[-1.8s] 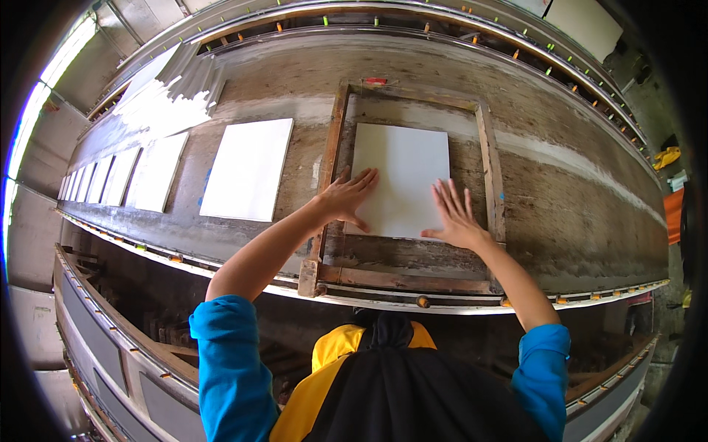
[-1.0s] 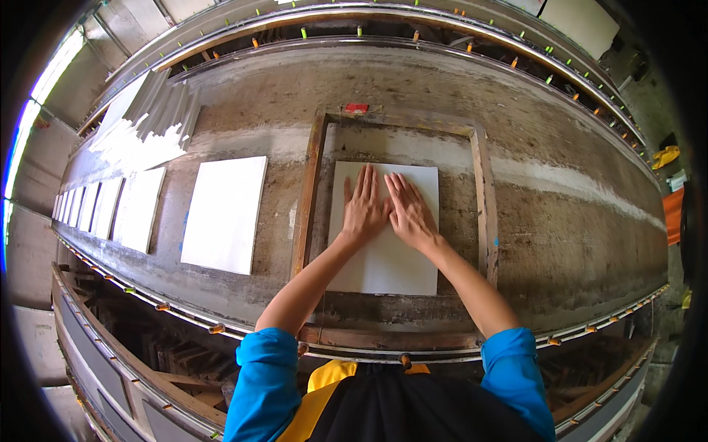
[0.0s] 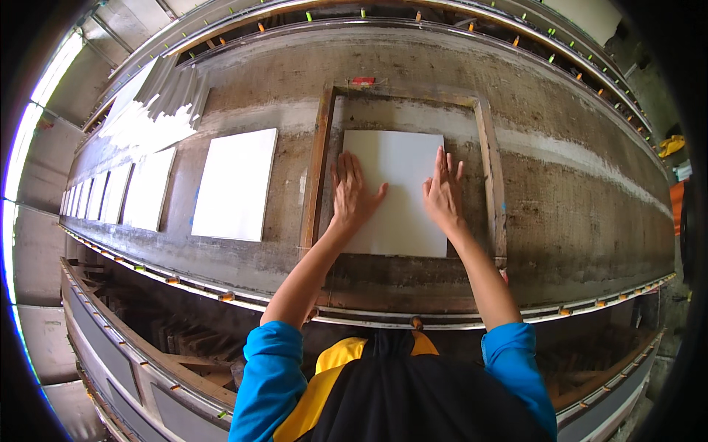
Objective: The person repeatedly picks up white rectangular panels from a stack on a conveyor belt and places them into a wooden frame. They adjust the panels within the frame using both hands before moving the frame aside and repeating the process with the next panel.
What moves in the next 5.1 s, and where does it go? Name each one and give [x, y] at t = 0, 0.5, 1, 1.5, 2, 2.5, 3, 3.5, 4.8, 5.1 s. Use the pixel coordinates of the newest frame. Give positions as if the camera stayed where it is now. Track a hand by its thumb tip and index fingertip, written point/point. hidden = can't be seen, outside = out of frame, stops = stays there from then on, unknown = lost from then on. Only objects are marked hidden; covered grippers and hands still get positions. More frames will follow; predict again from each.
wooden frame: [403, 193] [403, 193] [407, 187] [425, 147] [550, 153] [535, 193] [530, 196] [527, 205] stops
left hand: [383, 184]/[353, 154] [375, 210]/[355, 193] [324, 195]/[304, 178] [326, 155]/[300, 135] [491, 152]/[462, 117] [496, 192]/[473, 167] [485, 197]/[463, 175] [477, 205]/[458, 184] [487, 218]/[469, 190] [475, 220]/[468, 187]
right hand: [431, 177]/[443, 147] [470, 210]/[487, 184] [485, 212]/[506, 194] [527, 178]/[550, 158] [606, 195]/[618, 182] [582, 209]/[592, 196] [578, 214]/[588, 200] [573, 222]/[583, 207] stops

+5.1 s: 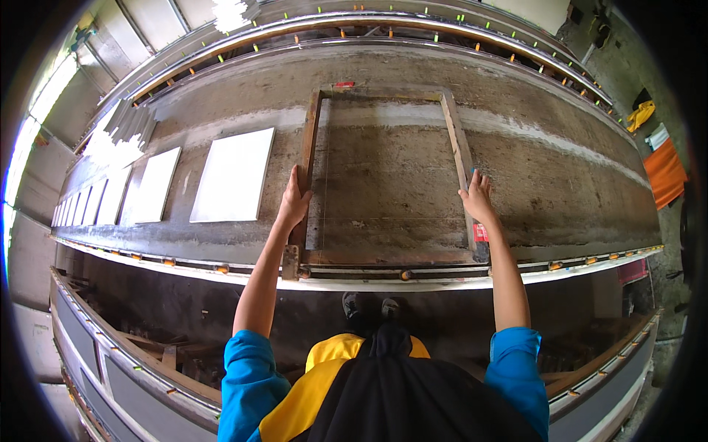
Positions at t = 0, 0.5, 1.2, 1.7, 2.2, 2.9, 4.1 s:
left hand: [308, 194]/[293, 165] [318, 192]/[288, 165] [198, 317]/[193, 309] [138, 312]/[133, 305] [90, 221]/[80, 221] [92, 149]/[89, 146] [90, 180]/[89, 180]
right hand: [459, 190]/[477, 168] [455, 186]/[473, 160] [227, 252]/[216, 255] [149, 231]/[144, 234] [136, 167]/[130, 158] [108, 138]/[109, 118] [82, 131]/[90, 114]

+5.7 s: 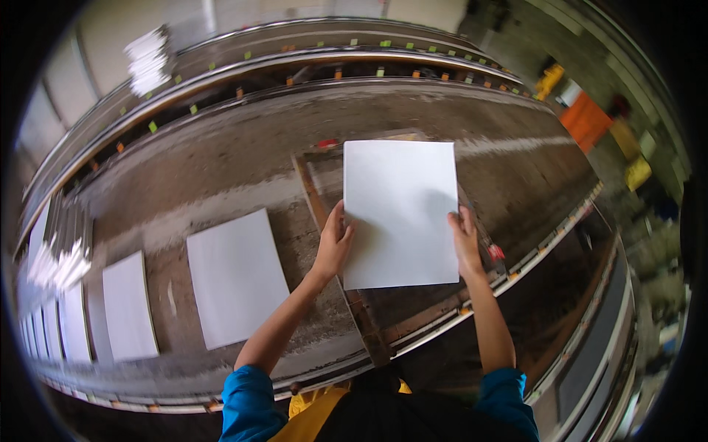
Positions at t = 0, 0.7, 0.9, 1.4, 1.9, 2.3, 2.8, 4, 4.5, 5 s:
white rectangular panel: [400, 213] [400, 211] [395, 221] [396, 224] [399, 223] [394, 227] [393, 227] [385, 228] stops
left hand: [357, 222]/[345, 200] [350, 234]/[337, 218] [348, 239]/[336, 224] [357, 247]/[348, 225] [359, 251]/[337, 226] [358, 253]/[340, 234] [363, 254]/[346, 242] [365, 255]/[340, 246] [362, 265]/[342, 245] [359, 267]/[341, 244]
right hand: [451, 215]/[454, 209] [417, 197]/[413, 187] [413, 208]/[411, 198] [424, 212]/[420, 205] [429, 208]/[424, 202] [424, 211]/[420, 203] [424, 209]/[421, 201] [411, 214]/[412, 204] stops

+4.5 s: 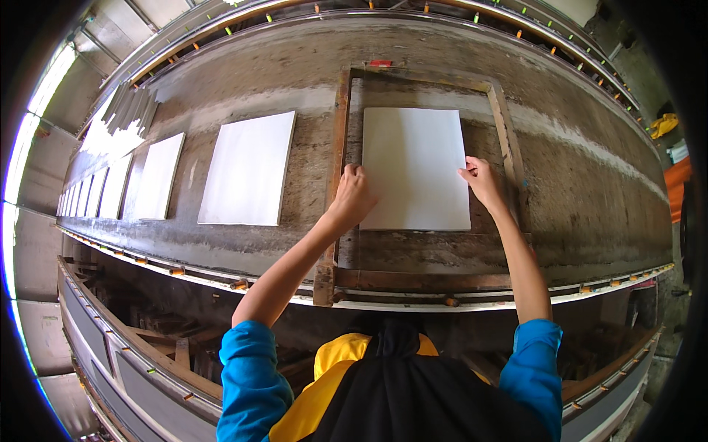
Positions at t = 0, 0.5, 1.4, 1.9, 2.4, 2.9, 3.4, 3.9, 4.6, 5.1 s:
left hand: [375, 198]/[363, 169] [371, 200]/[361, 168] [370, 202]/[363, 172] [404, 174]/[393, 145] [412, 180]/[394, 151] [398, 147]/[375, 115] [410, 146]/[410, 115] [404, 133]/[374, 108] [395, 203]/[368, 165] [382, 253]/[371, 233]
right hand: [459, 170]/[465, 159] [458, 172]/[465, 160] [457, 173]/[464, 161] [441, 162]/[450, 140] [420, 177]/[432, 153] [425, 145]/[441, 120] [416, 140]/[411, 108] [436, 122]/[453, 103] [436, 199]/[452, 164] [440, 239]/[440, 223]

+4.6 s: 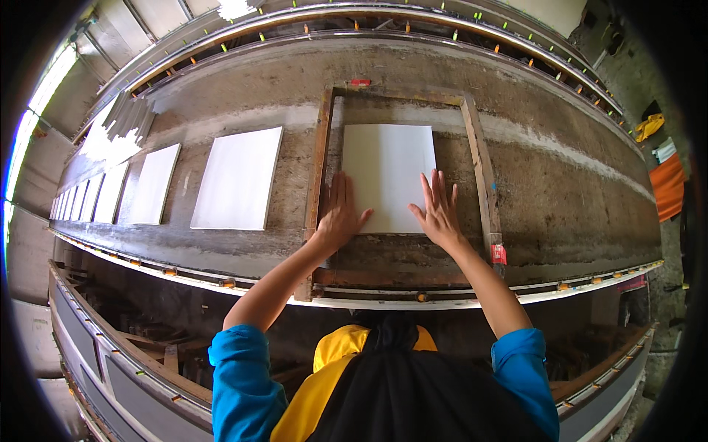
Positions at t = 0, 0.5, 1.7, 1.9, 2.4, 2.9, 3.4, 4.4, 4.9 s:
wooden frame: [399, 190] [399, 190] [399, 190] [399, 190] [399, 190] [399, 190] [400, 191] [499, 142] [523, 178]
left hand: [372, 212]/[348, 176] [359, 257]/[350, 238] [379, 155]/[356, 129] [378, 157]/[356, 129] [389, 150]/[385, 128] [383, 150]/[351, 128] [325, 191]/[298, 168] [427, 126]/[403, 111] [478, 175]/[462, 159]
right hand: [410, 206]/[426, 174] [414, 243]/[413, 228] [412, 148]/[426, 128] [411, 148]/[426, 127] [395, 146]/[387, 122] [407, 141]/[426, 123] [474, 199]/[502, 179] [569, 155]/[583, 140] [565, 193]/[577, 180]

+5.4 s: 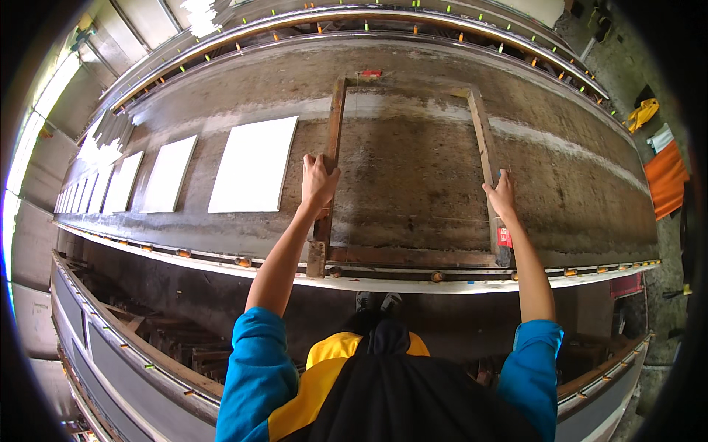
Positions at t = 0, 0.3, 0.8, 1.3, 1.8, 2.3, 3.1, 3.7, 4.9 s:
wooden frame: [409, 169] [408, 174] [415, 175] [412, 177] [410, 174] [372, 121] stops
left hand: [336, 170]/[323, 160] [335, 175]/[322, 163] [340, 178]/[327, 163] [341, 180]/[323, 160] [333, 183]/[316, 161] [256, 279]/[252, 269] [278, 352]/[278, 348] [198, 333]/[199, 332] [62, 239]/[63, 235]
right hand: [483, 184]/[501, 169] [481, 187]/[499, 171] [486, 189]/[503, 174] [486, 185]/[504, 170] [480, 183]/[498, 166] [408, 241]/[397, 239] [324, 277]/[326, 277] [211, 275]/[212, 275] [61, 211]/[61, 211]

